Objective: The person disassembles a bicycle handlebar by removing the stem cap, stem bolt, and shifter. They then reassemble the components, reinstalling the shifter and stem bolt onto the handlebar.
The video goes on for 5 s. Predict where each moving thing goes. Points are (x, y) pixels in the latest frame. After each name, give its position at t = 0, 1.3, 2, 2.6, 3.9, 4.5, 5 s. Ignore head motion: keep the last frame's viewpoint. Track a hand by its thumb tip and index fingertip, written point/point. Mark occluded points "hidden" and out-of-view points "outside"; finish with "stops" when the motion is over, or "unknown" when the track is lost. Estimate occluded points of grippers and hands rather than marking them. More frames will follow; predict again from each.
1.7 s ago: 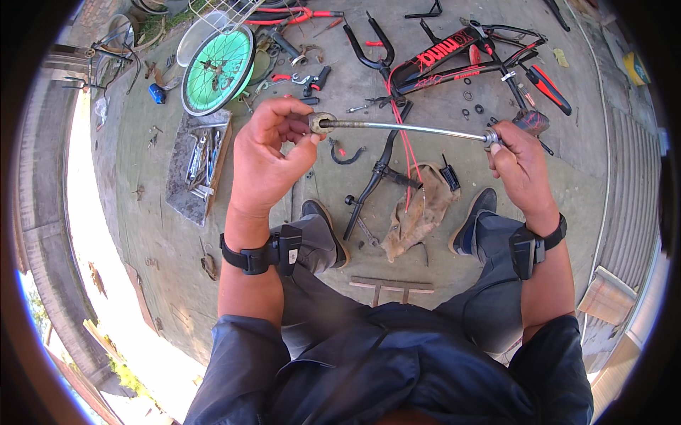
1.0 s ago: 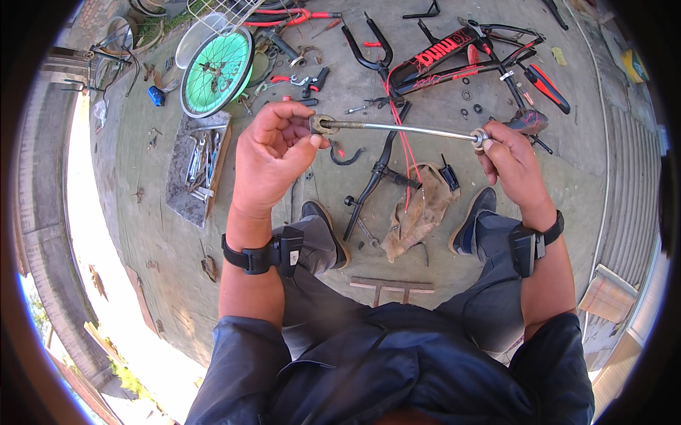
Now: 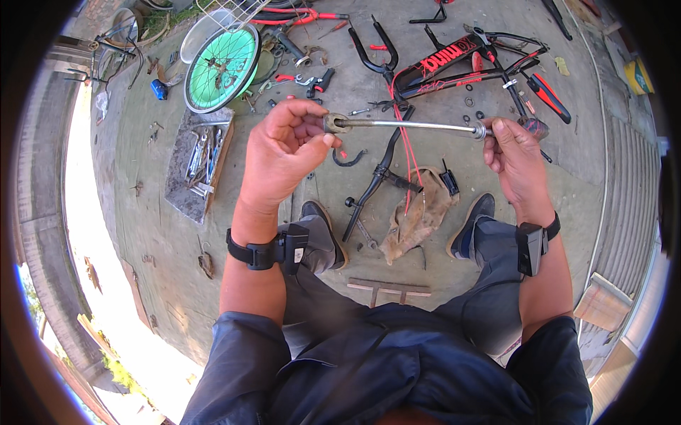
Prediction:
long silver stem bolt with wedge nut: (406, 124) (413, 121) (418, 119) stops
left hand: (330, 140)/(323, 112) (331, 141)/(325, 114) (338, 141)/(332, 109) (339, 139)/(331, 108) (335, 142)/(329, 115) (340, 141)/(333, 113) (343, 143)/(337, 112)
right hand: (499, 120)/(483, 121) (503, 122)/(492, 117) stops

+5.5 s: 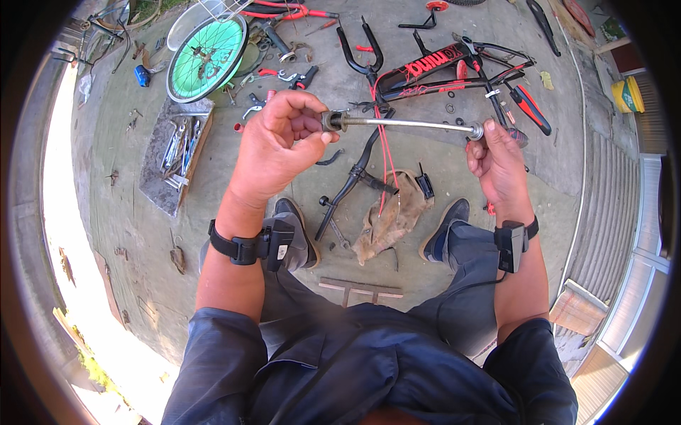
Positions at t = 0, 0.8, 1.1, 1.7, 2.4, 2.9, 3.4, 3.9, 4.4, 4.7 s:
long silver stem bolt with wedge nut: (404, 123) (399, 121) (401, 127) (397, 126) (446, 156) (418, 168) (367, 168) (253, 117) (242, 132) (284, 117)
right hand: (485, 123)/(473, 123) (487, 121)/(473, 123) (484, 122)/(479, 144) (481, 126)/(477, 150) (454, 148)/(470, 158) (419, 175)/(432, 172) (395, 191)/(401, 182) (399, 190)/(400, 176) stops

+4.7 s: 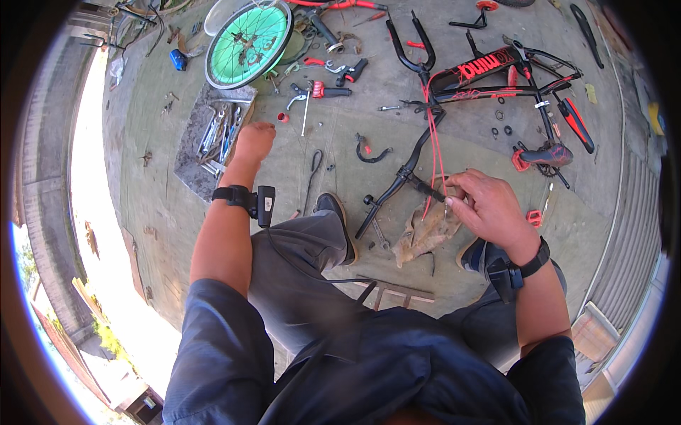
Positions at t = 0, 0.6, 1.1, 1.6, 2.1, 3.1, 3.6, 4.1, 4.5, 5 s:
left hand: (272, 130)/(272, 126) (337, 141)/(336, 126) (410, 229)/(413, 211) (412, 234)/(417, 216) stops
right hand: (454, 203)/(454, 187) (469, 202)/(471, 185) (487, 194)/(489, 179) stops

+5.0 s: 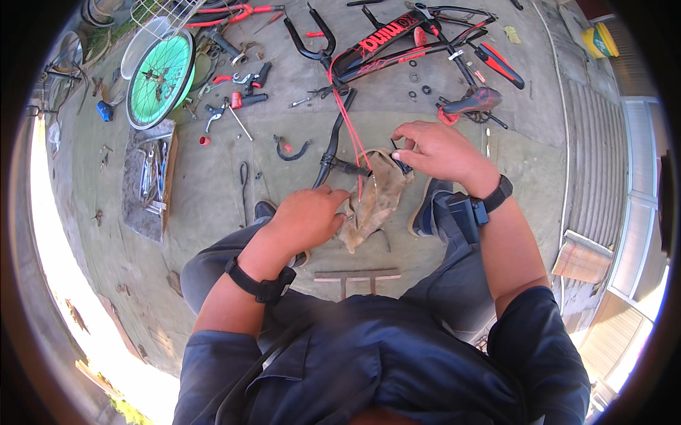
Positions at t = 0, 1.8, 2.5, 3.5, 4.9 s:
black handlebar with stem: (328, 160) (328, 160) (328, 160) (328, 160) (314, 165)
right hand: (402, 155)/(401, 138) (398, 157)/(399, 139) (399, 157)/(399, 140) (398, 156)/(399, 141) (358, 170)/(364, 167)

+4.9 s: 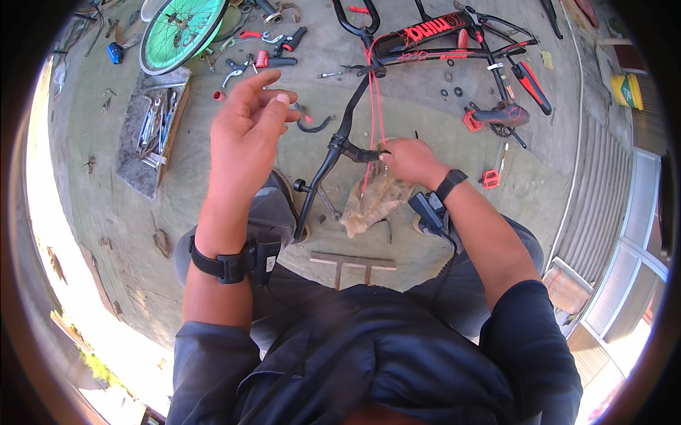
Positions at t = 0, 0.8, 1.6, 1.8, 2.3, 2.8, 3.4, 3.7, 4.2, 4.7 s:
black handlebar with stem: (339, 143) (324, 158) (383, 109) (408, 135) (427, 103) (419, 90) (415, 106) (423, 113) (404, 99) (403, 98)
left hand: (281, 97)/(279, 76) (321, 187)/(305, 183) (338, 138)/(340, 115) (355, 144)/(364, 122) (387, 126)/(388, 99) (390, 118)/(388, 91) (381, 119)/(387, 95) (383, 117)/(396, 81) (430, 165)/(414, 158) (437, 167)/(420, 167)
right hand: (383, 157)/(389, 155) (386, 153)/(387, 151) (439, 159)/(444, 98) (437, 166)/(428, 98) (483, 128)/(454, 96) (482, 102)/(445, 102) (474, 103)/(447, 97) (463, 114)/(437, 114) (427, 102)/(421, 109) (425, 101)/(421, 111)

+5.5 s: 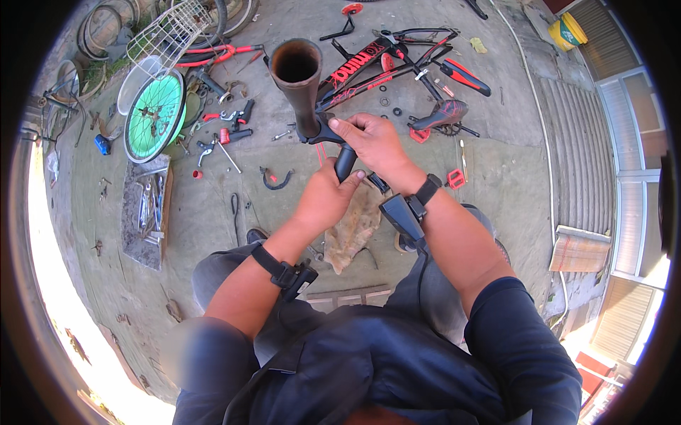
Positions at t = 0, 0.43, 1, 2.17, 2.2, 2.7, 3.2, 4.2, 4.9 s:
black handlebar with stem: (313, 129) (310, 135) (312, 130) (309, 119) (311, 120) (325, 125) (332, 135) (333, 144) (338, 132)
left hand: (363, 173)/(345, 174) (361, 175)/(364, 186) (365, 171)/(352, 175) (353, 173)/(340, 159) (353, 173)/(339, 160) (346, 191)/(334, 179) (328, 192)/(319, 175) (349, 217)/(337, 203) (330, 190)/(324, 161)
right hand: (331, 121)/(342, 136) (333, 124)/(338, 138) (331, 120)/(340, 134) (331, 128)/(332, 121) (334, 125)/(332, 121) (352, 146)/(346, 104) (334, 157)/(338, 134) (341, 163)/(336, 143) (331, 150)/(333, 139)

